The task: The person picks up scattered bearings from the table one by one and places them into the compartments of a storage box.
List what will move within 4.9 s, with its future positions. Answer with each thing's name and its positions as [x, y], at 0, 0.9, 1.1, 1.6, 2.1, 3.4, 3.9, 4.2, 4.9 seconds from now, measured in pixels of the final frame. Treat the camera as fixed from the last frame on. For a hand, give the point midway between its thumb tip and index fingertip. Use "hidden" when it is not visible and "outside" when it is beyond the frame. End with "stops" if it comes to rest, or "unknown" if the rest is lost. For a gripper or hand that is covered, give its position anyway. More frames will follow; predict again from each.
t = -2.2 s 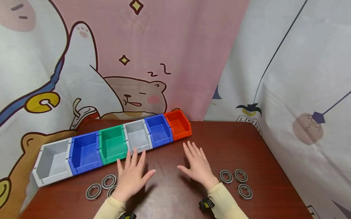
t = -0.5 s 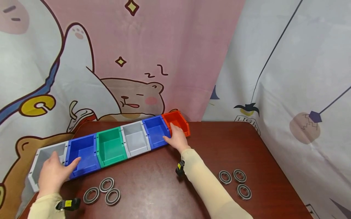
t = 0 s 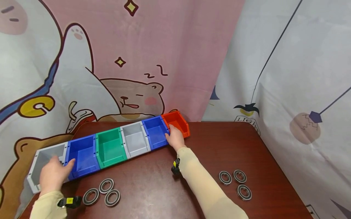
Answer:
multicolored six-compartment storage box: [123, 144] [138, 143] [149, 143] [168, 144] [173, 147] [172, 151] stops
left hand: [65, 161] [79, 157] [93, 153] [116, 146] [122, 147] [121, 152] [134, 146] [143, 147] [148, 150]
right hand: [169, 130] [187, 132] [200, 134] [221, 141] [225, 147] [223, 152] [226, 152] [228, 156] [230, 168]

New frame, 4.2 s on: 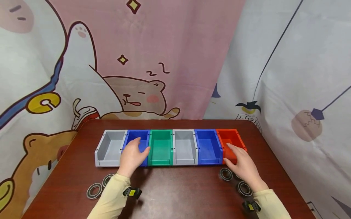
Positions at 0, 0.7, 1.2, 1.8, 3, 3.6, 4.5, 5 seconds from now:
metal ring bearing: [226, 174] [226, 174] [226, 174] [226, 174] [225, 175] [232, 169] [232, 143] [228, 145]
left hand: [145, 144] [150, 147] [151, 151] [151, 151] [150, 147] stops
right hand: [228, 153] [230, 165] [227, 172] [225, 175] [223, 176] [229, 169] [231, 144] [226, 147]

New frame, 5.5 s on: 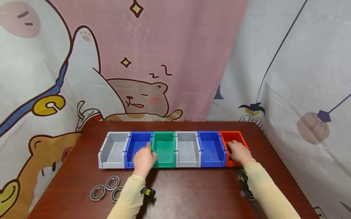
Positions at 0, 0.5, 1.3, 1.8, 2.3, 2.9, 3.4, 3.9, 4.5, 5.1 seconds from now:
metal ring bearing: [242, 175] [242, 175] [242, 175] [242, 175] [242, 175] [242, 175] [244, 176] [244, 176] [235, 164] [217, 148]
right hand: [230, 150] [233, 149] [243, 157] [243, 168] [242, 174] [242, 176] [243, 177] [243, 177] [233, 164] [216, 149]

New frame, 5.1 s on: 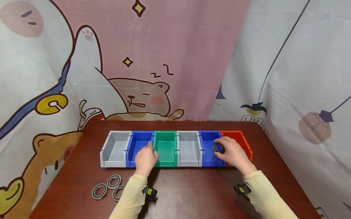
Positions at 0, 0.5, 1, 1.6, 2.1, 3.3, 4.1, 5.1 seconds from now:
metal ring bearing: [219, 148] [212, 147] [209, 148] stops
right hand: [217, 148] [211, 148] [209, 149] [207, 150] [208, 150] [231, 159] [241, 175] [245, 192]

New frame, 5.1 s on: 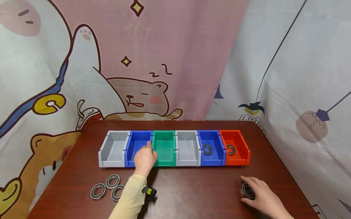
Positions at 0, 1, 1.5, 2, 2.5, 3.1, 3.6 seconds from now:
metal ring bearing: [248, 190] [246, 190] [227, 179] [202, 162] [190, 149] [186, 147] [184, 149]
right hand: [243, 191] [242, 192] [224, 179] [199, 163] [189, 150] [184, 148] [183, 151]

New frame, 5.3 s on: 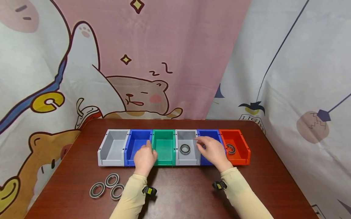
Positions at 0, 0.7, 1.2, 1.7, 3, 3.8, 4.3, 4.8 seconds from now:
right hand: [198, 143] [232, 138] [244, 140] [247, 144] stops

